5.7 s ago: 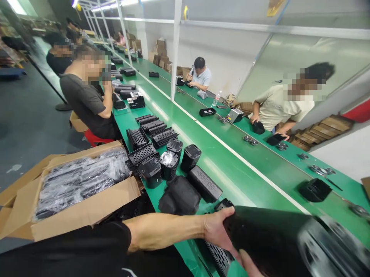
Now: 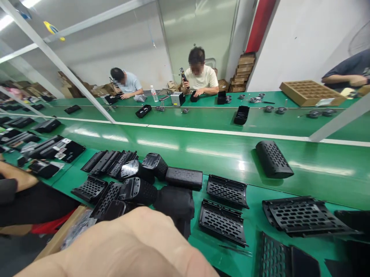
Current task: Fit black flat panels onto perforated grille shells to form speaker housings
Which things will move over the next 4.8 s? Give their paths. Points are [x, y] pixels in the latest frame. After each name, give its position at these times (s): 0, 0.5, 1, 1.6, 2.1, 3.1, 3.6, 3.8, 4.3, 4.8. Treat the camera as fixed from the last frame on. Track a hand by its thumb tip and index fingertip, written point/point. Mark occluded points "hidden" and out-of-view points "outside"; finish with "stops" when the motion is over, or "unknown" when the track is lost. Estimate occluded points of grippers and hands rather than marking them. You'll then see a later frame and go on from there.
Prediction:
black flat mesh panel: [173, 206] [173, 206] [174, 211] [208, 237] [221, 234] [220, 225] [220, 225] [222, 227] [226, 230] [229, 230]
black perforated grille shell: [223, 223] [223, 223] [223, 223] [223, 223] [223, 223] [223, 223] [221, 222] [222, 224] [226, 227] [229, 227]

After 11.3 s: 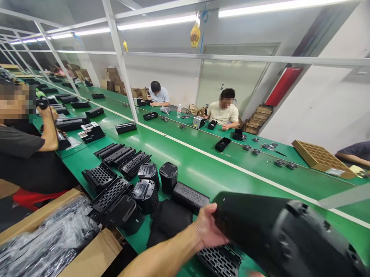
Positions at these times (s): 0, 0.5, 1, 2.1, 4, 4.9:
black perforated grille shell: hidden hidden hidden outside [265, 200] [265, 200]
black speaker housing body with logo: [283, 235] [245, 247] [250, 273] outside hidden hidden
black flat mesh panel: hidden hidden hidden hidden [170, 234] [214, 261]
left hand: [217, 206]/[241, 212] [229, 242]/[225, 201] [222, 246]/[218, 214] [213, 251]/[210, 243] [169, 260]/[169, 264] [190, 245]/[191, 248]

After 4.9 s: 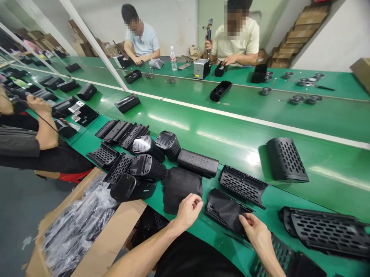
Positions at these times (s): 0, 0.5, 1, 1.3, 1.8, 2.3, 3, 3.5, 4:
black flat mesh panel: [225, 209] [228, 213] [232, 216] [235, 220] [235, 226] [237, 226] [239, 228] [239, 229] [236, 229]
black perforated grille shell: [228, 216] [228, 216] [233, 217] [235, 221] [236, 228] [238, 229] [240, 231] [240, 232] [236, 232]
left hand: [201, 203]/[201, 205] [211, 201]/[209, 202] [213, 203]/[207, 198] [212, 204]/[206, 202] [209, 213]/[204, 207] [211, 214]/[205, 207] [209, 211]/[206, 207] [208, 209]/[205, 207] [205, 208]/[204, 206]
right hand: [239, 214]/[242, 219] [246, 218]/[248, 222] [259, 221]/[258, 225] [263, 225]/[264, 225] [265, 232]/[269, 226] [272, 237]/[273, 230] [276, 241]/[271, 229] [279, 236]/[272, 230] [275, 238]/[270, 233]

